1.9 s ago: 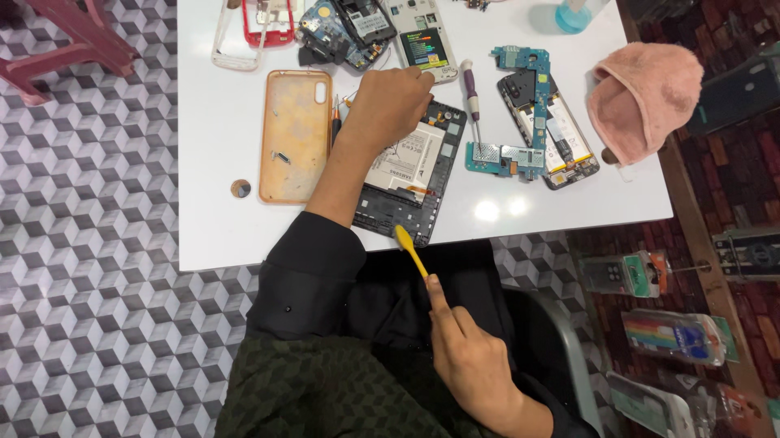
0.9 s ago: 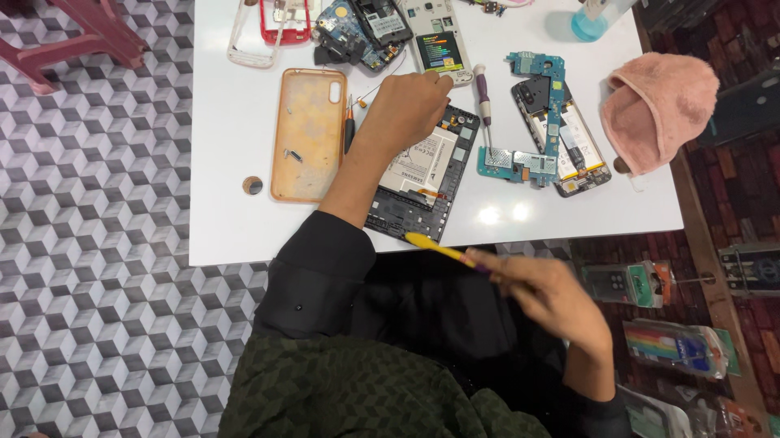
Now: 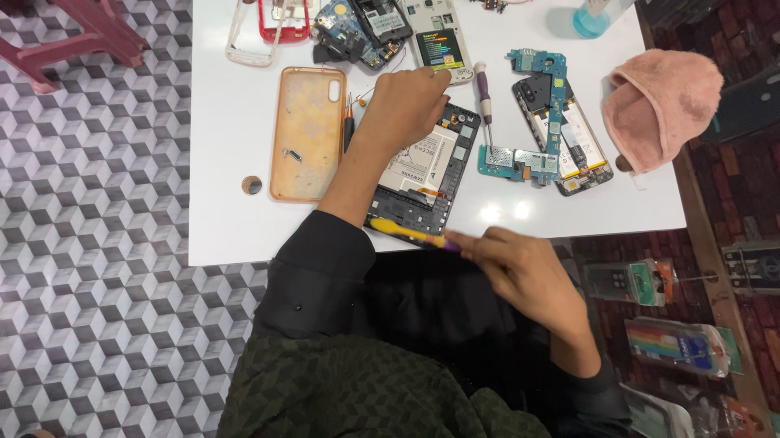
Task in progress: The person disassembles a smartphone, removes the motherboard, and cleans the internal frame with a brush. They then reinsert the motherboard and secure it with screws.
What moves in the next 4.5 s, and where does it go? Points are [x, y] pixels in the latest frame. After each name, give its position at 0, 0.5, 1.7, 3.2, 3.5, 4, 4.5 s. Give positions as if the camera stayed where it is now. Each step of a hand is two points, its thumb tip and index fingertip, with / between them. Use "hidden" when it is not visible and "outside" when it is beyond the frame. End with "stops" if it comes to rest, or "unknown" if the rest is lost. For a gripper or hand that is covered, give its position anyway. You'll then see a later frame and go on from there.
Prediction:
yellow and purple toothbrush: [444, 242] [448, 223] [455, 245] [508, 243] [510, 222] [464, 159] [487, 185]
left hand: [443, 99]/[436, 90] [444, 101]/[432, 87] [455, 115]/[430, 94] [452, 116]/[439, 107] [448, 108]/[434, 104] [427, 71]/[411, 73] [434, 95]/[416, 94]
right hand: [475, 254]/[453, 232] [470, 246]/[454, 226] [478, 259]/[464, 231] [533, 248]/[520, 227] [546, 232]/[534, 214] [480, 185]/[473, 149] [509, 210]/[504, 172]

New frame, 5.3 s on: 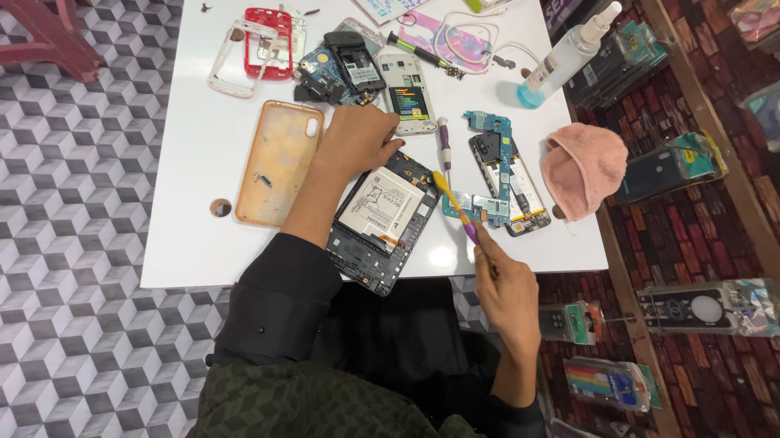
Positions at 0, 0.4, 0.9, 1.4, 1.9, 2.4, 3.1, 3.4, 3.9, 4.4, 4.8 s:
yellow and purple toothbrush: [467, 223] [438, 200] [483, 215] [472, 272] [456, 279] [423, 302] [428, 295] [452, 266] [449, 301] [423, 297] [392, 294]
left hand: [400, 144]/[387, 136] [399, 141]/[388, 135] [404, 142]/[392, 135] [405, 142]/[394, 134] [398, 142]/[387, 133] [370, 148]/[352, 144] [372, 145]/[360, 141] [383, 144]/[375, 138] [394, 146]/[386, 138] [407, 153]/[392, 144] [406, 154]/[392, 145]
right hand: [479, 249]/[479, 221] [452, 222]/[447, 195] [500, 234]/[494, 208] [486, 293]/[479, 262] [473, 307]/[465, 278] [447, 324]/[440, 293] [472, 320]/[453, 292] [480, 299]/[471, 269] [482, 314]/[473, 292] [459, 319]/[450, 292] [432, 310]/[418, 284]

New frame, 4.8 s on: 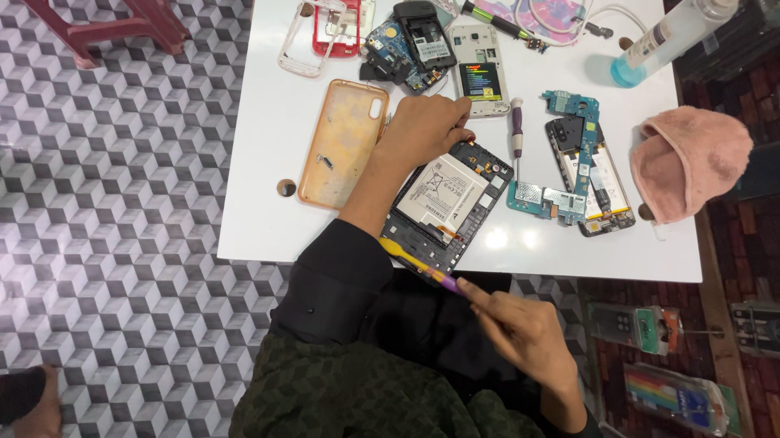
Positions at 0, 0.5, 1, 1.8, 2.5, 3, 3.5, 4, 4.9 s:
yellow and purple toothbrush: [444, 280] [464, 282] [462, 288] [459, 294] [455, 283] [452, 294] [454, 298] [459, 289] [459, 288]
left hand: [471, 134]/[457, 123] [501, 350]/[528, 327] outside [506, 221]/[512, 207] [439, 129]/[444, 113] [442, 130]/[435, 122] [446, 134]/[430, 125] [443, 123]/[432, 126] [448, 122]/[434, 125]
right hand: [483, 301]/[471, 273] [494, 313]/[487, 284] [492, 323]/[485, 291] [487, 331]/[479, 296] [482, 322]/[474, 284] [480, 326]/[469, 291] [477, 326]/[470, 292] [481, 320]/[473, 290] [485, 316]/[478, 290]

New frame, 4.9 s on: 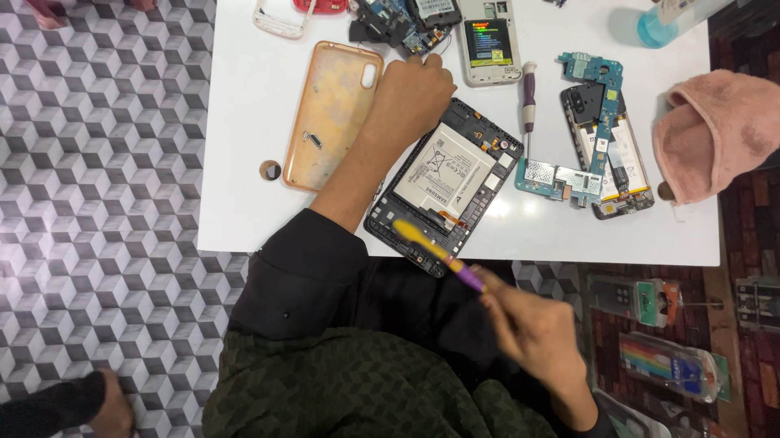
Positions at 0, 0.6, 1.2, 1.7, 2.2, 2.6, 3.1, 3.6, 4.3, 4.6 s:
yellow and purple toothbrush: [459, 269] [459, 254] [495, 276] [538, 261] [546, 242] [681, 385] hidden hidden [543, 423] [495, 329]
right hand: [487, 297]/[480, 271] [479, 284]/[473, 252] [524, 312]/[519, 285] [555, 293]/[553, 271] [560, 279]/[561, 256] [617, 374]/[614, 348] unknown

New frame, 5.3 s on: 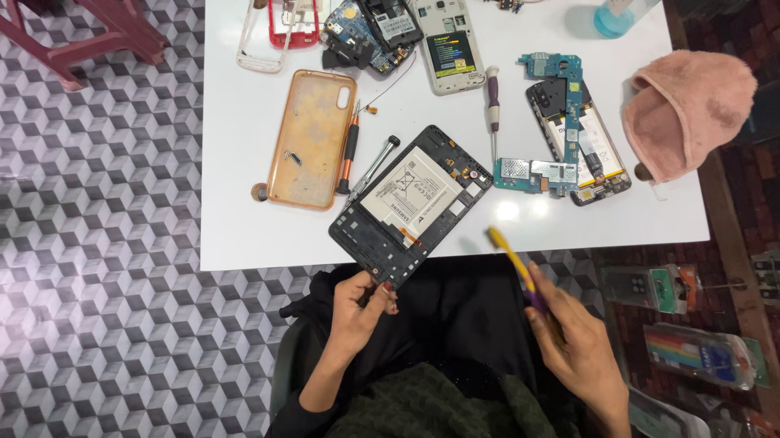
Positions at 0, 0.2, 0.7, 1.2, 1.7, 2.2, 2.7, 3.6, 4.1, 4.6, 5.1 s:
yellow and purple toothbrush: [531, 288] [494, 276] [490, 273] [468, 293] [486, 280] [497, 273] [465, 298] [487, 272] [520, 245] [516, 269] [515, 269]
left hand: [390, 282]/[396, 290] [389, 287]/[393, 294] [388, 294]/[386, 297] [392, 290]/[390, 295] [375, 275]/[390, 290] [377, 269]/[392, 287] [375, 270]/[391, 289] [366, 273]/[387, 284] [439, 341]/[451, 337] unknown
right hand: [527, 311]/[533, 268] [506, 313]/[492, 273] [500, 306]/[493, 278] [497, 310]/[486, 276] [503, 311]/[491, 283] [500, 309]/[485, 272] [500, 321]/[478, 282] [510, 302]/[504, 263] [523, 276]/[529, 241] [523, 295]/[527, 258] [520, 298]/[519, 260]

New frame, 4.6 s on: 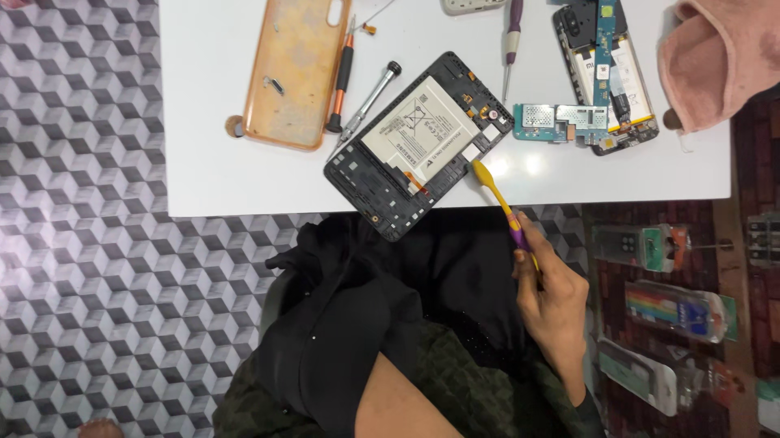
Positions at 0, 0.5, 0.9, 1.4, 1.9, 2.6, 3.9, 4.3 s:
yellow and purple toothbrush: [514, 224] [513, 224] [427, 227] [420, 209] [411, 198] [504, 147] [536, 223] [452, 238]
opened Samsung tablet: [419, 146] [419, 146] [419, 146] [416, 149] [415, 149] [409, 155] [434, 171] [418, 162]
right hand: [520, 250]/[527, 212] [515, 254]/[518, 214] [454, 258]/[435, 217] [441, 249]/[419, 207] [434, 239]/[412, 198] [516, 186]/[515, 148] [539, 249]/[546, 223] [464, 259]/[463, 230]

